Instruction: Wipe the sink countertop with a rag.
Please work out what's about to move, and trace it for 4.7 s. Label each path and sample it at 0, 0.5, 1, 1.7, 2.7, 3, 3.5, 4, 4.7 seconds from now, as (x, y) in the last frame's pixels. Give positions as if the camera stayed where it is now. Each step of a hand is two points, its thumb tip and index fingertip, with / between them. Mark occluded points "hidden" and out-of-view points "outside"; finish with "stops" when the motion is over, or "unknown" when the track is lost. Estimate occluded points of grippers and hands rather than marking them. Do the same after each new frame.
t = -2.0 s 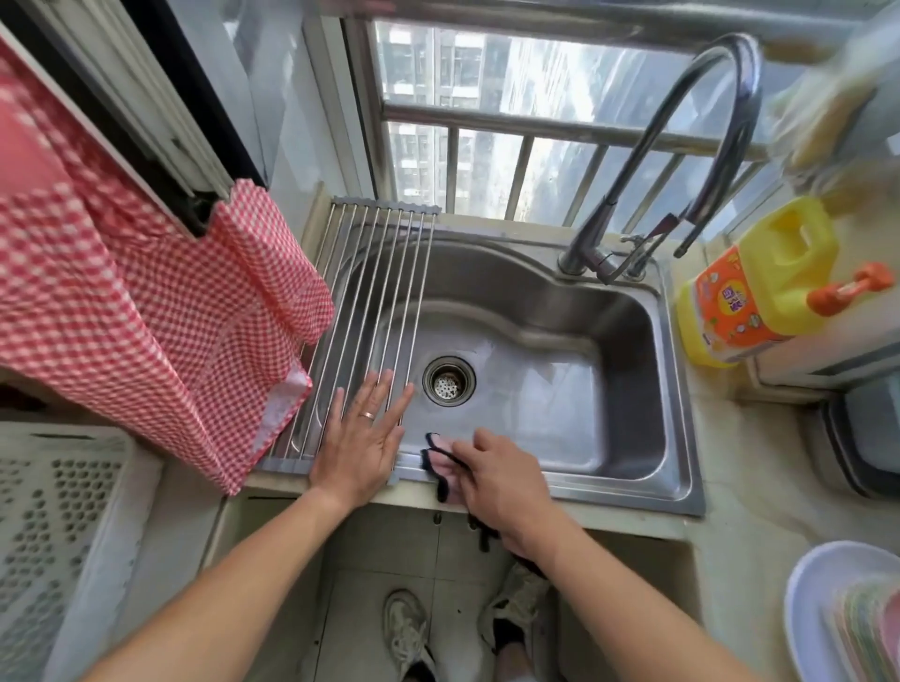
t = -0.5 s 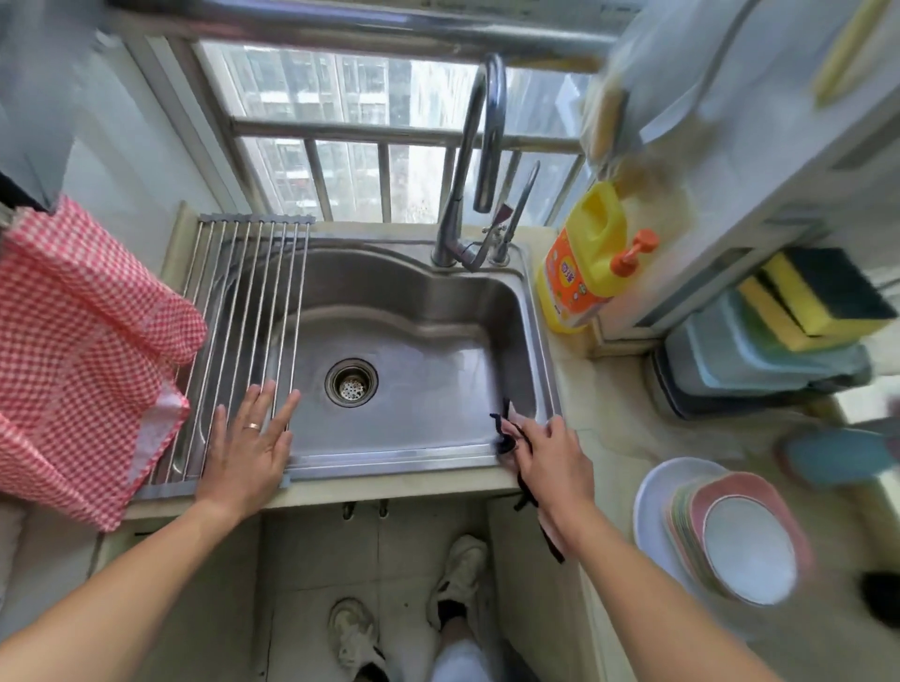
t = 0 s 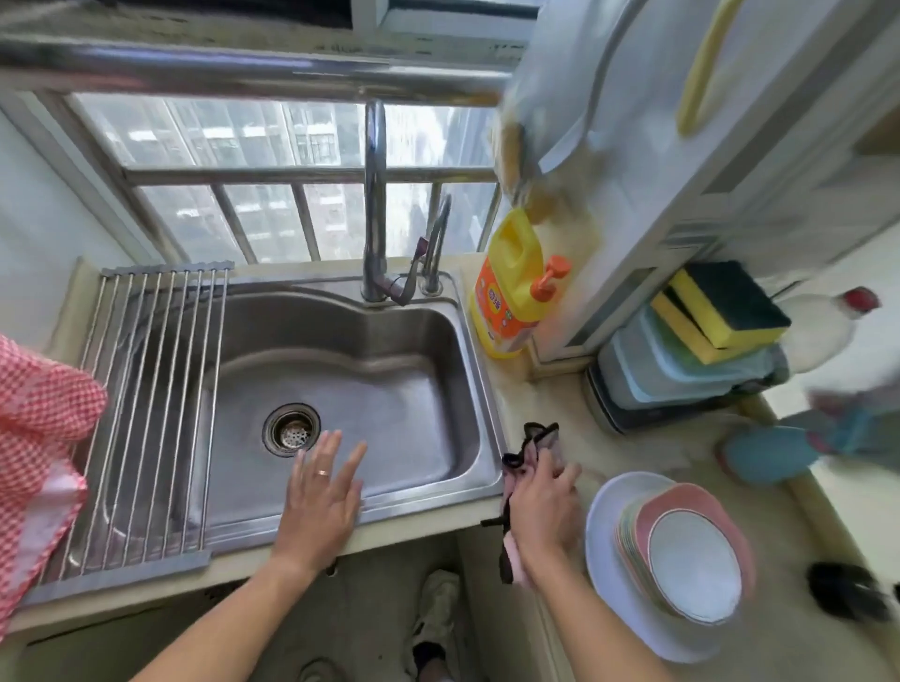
pink and dark gray rag: (527, 485) (520, 451) (520, 528) (504, 430) (372, 533) (390, 510) (347, 500) (269, 514) (312, 512)
left hand: (355, 485)/(356, 452) (363, 485)/(361, 485) (376, 508)/(368, 508) (376, 512)/(367, 501) (324, 503)/(319, 513) (312, 499)/(306, 507) (213, 431)/(193, 386) stops
right hand: (514, 484)/(540, 473) (522, 444)/(531, 437) (523, 510)/(530, 503) (505, 410)/(502, 396) (346, 487)/(350, 488) (362, 480)/(375, 488) (332, 487)/(336, 498) (235, 510)/(240, 518) (299, 503)/(295, 508)

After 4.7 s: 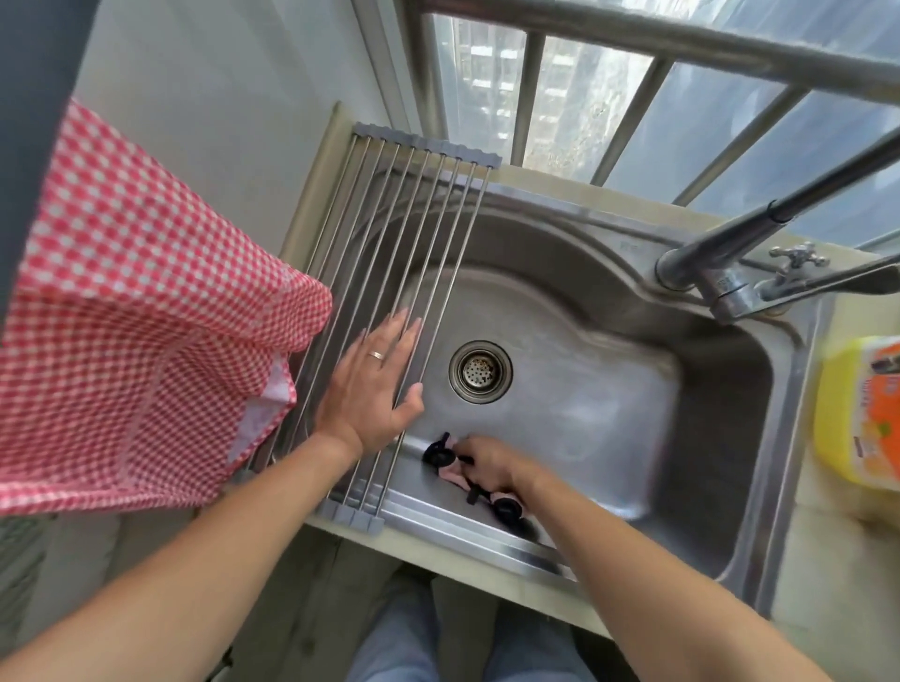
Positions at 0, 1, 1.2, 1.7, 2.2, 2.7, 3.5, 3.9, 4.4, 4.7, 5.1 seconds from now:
pink and dark gray rag: (471, 478) (542, 409) (545, 384) (523, 414) (518, 456) (521, 421) (541, 432) (551, 466) (558, 396) (580, 375) (559, 353)
left hand: (416, 386)/(415, 322) (413, 387)/(424, 329) (418, 376)/(426, 321) (420, 376)/(425, 323) (492, 445)/(497, 444) (520, 424)/(526, 414) (472, 413)/(444, 376) (483, 448)/(466, 415) (522, 411)/(530, 408) (469, 337)/(464, 279) (464, 332)/(464, 265)
right hand: (463, 465)/(456, 461) (542, 407)/(538, 382) (519, 434)/(533, 368) (533, 443)/(508, 405) (527, 477)/(541, 466) (523, 425)/(542, 434) (631, 399)/(649, 387) (550, 465)/(596, 445) (568, 383)/(588, 374) (537, 401)/(562, 352) (522, 392)/(522, 334)

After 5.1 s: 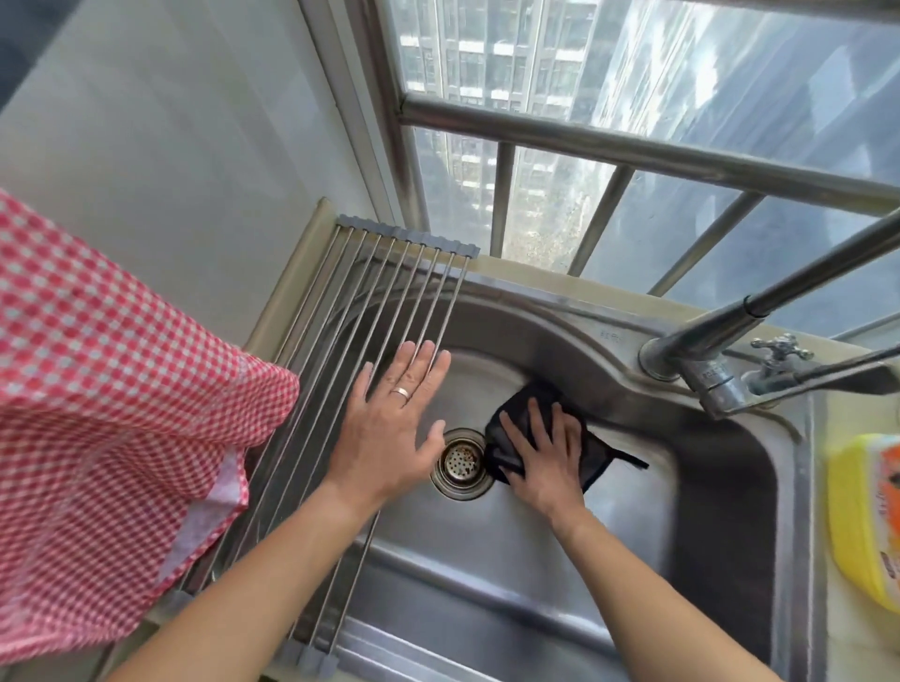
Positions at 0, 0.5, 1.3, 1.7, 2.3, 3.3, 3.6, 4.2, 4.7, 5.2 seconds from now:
pink and dark gray rag: (546, 442) (477, 401) (383, 548) (478, 503) (415, 462) (572, 480) (611, 503) (554, 458) (636, 458) (544, 511)
left hand: (440, 422)/(440, 351) (421, 415)/(439, 356) (385, 416)/(397, 361) (370, 429)/(379, 366) (369, 426)/(378, 365) (372, 427)/(372, 372) (368, 431)/(371, 372) (405, 447)/(408, 387) stops
right hand: (508, 486)/(506, 421) (435, 423)/(444, 370) (357, 556)/(344, 530) (475, 519)/(463, 483) (389, 510)/(369, 480) (565, 473)/(543, 449) (630, 499)/(633, 478) (536, 483)/(514, 453) (623, 490)/(607, 473) (550, 511)/(539, 484)

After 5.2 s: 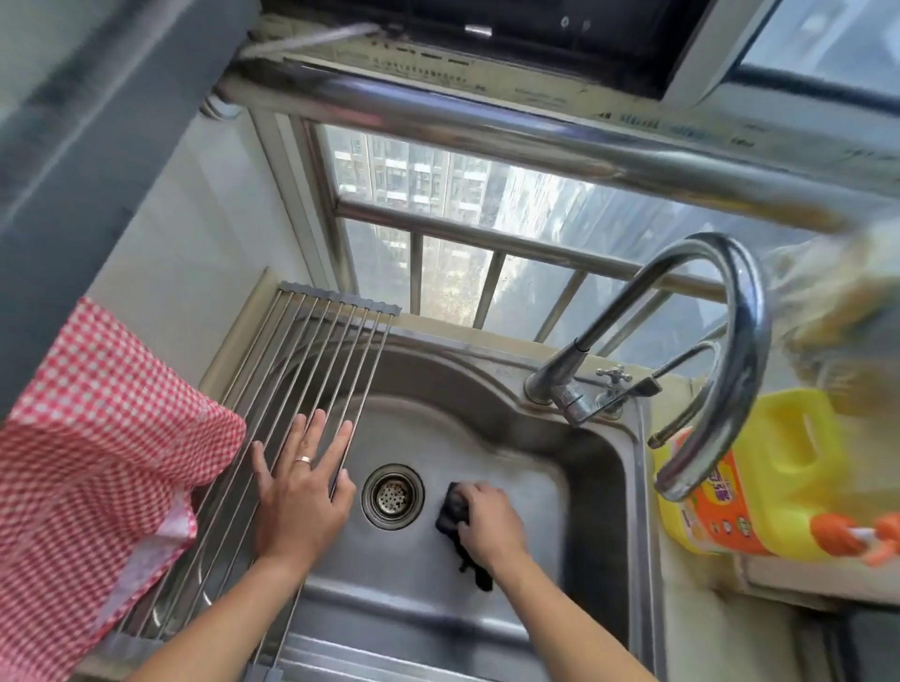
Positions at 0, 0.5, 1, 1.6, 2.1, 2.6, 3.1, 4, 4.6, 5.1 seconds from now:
pink and dark gray rag: (464, 523) (442, 355) (486, 374) (463, 360) (507, 403) (523, 422) (549, 459) (608, 503) (622, 464) (631, 533)
left hand: (341, 474)/(344, 424) (335, 456)/(337, 405) (362, 455)/(366, 402) (351, 464)/(362, 407) (383, 490)/(406, 434) (390, 504)/(415, 449) (413, 509)/(441, 459) (408, 554)/(440, 513) (438, 582)/(466, 538) (421, 652)/(419, 643)
right hand: (468, 522)/(459, 501) (434, 386)/(429, 332) (489, 416)/(483, 355) (457, 393)/(460, 336) (504, 413)/(513, 393) (519, 475)/(521, 411) (538, 481)/(562, 435) (581, 515)/(580, 510) (624, 483)/(608, 444) (622, 564)/(607, 521)

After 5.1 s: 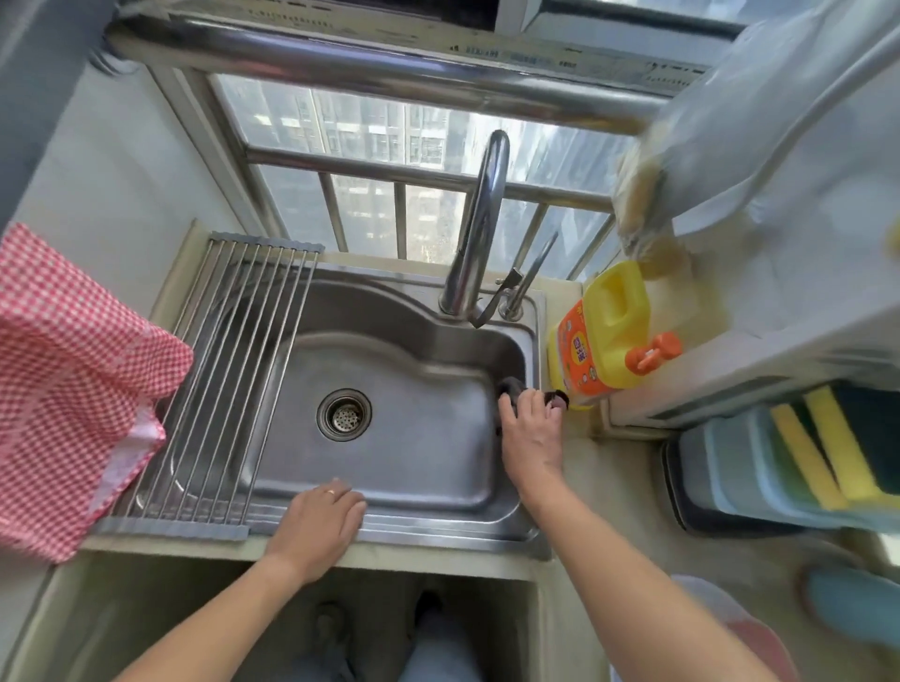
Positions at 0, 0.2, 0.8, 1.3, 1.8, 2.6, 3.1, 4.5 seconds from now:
pink and dark gray rag: (527, 405) (525, 458) (368, 523) (458, 518) (371, 478) (433, 493) (387, 505) (415, 494)
left hand: (358, 501)/(363, 506) (357, 507)/(360, 497) (302, 540)/(320, 517) (268, 535)/(280, 481) (257, 444)/(249, 401) (269, 435)/(252, 390) stops
right hand: (519, 428)/(511, 401) (516, 490)/(509, 457) (369, 547)/(367, 509) (425, 526)/(451, 519) (379, 485)/(368, 451) (420, 505)/(419, 495) (370, 508)/(367, 512) (404, 493)/(400, 496)

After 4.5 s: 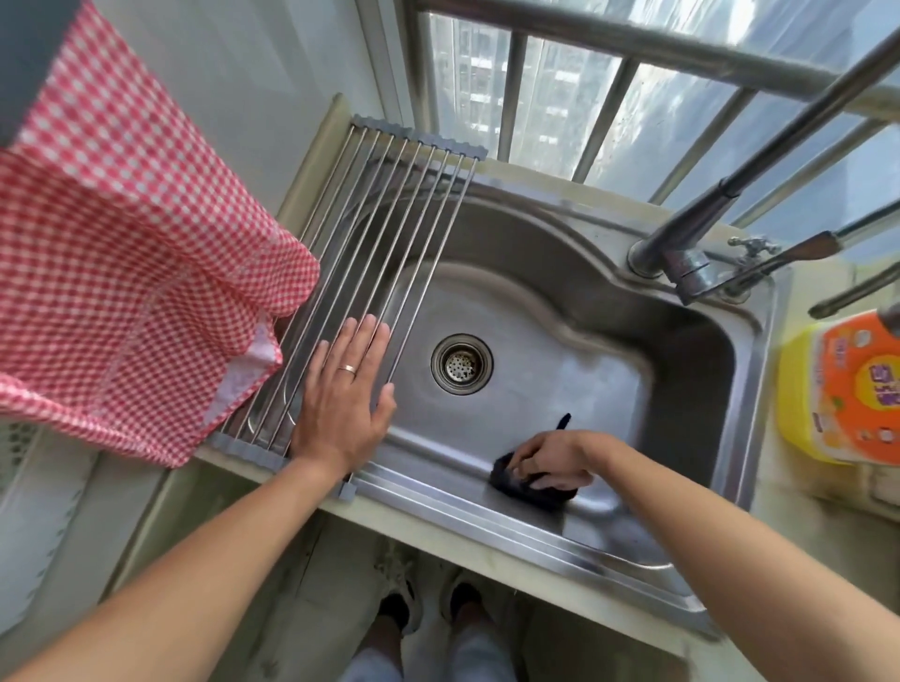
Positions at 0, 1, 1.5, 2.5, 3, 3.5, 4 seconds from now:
pink and dark gray rag: (532, 481) (451, 471) (618, 533) (638, 411) (617, 520) (552, 474) (599, 458)
left hand: (385, 384)/(377, 326) (383, 384)/(377, 327) (383, 387)/(377, 331) (383, 385)/(378, 330) (385, 388)/(379, 332) (441, 425)/(476, 394) (571, 435)/(580, 420)
right hand: (518, 476)/(513, 478) (442, 466)/(433, 465) (592, 523)/(608, 522) (632, 464)/(643, 441) (578, 497)/(607, 496) (550, 457)/(545, 463) (648, 491)/(646, 481)

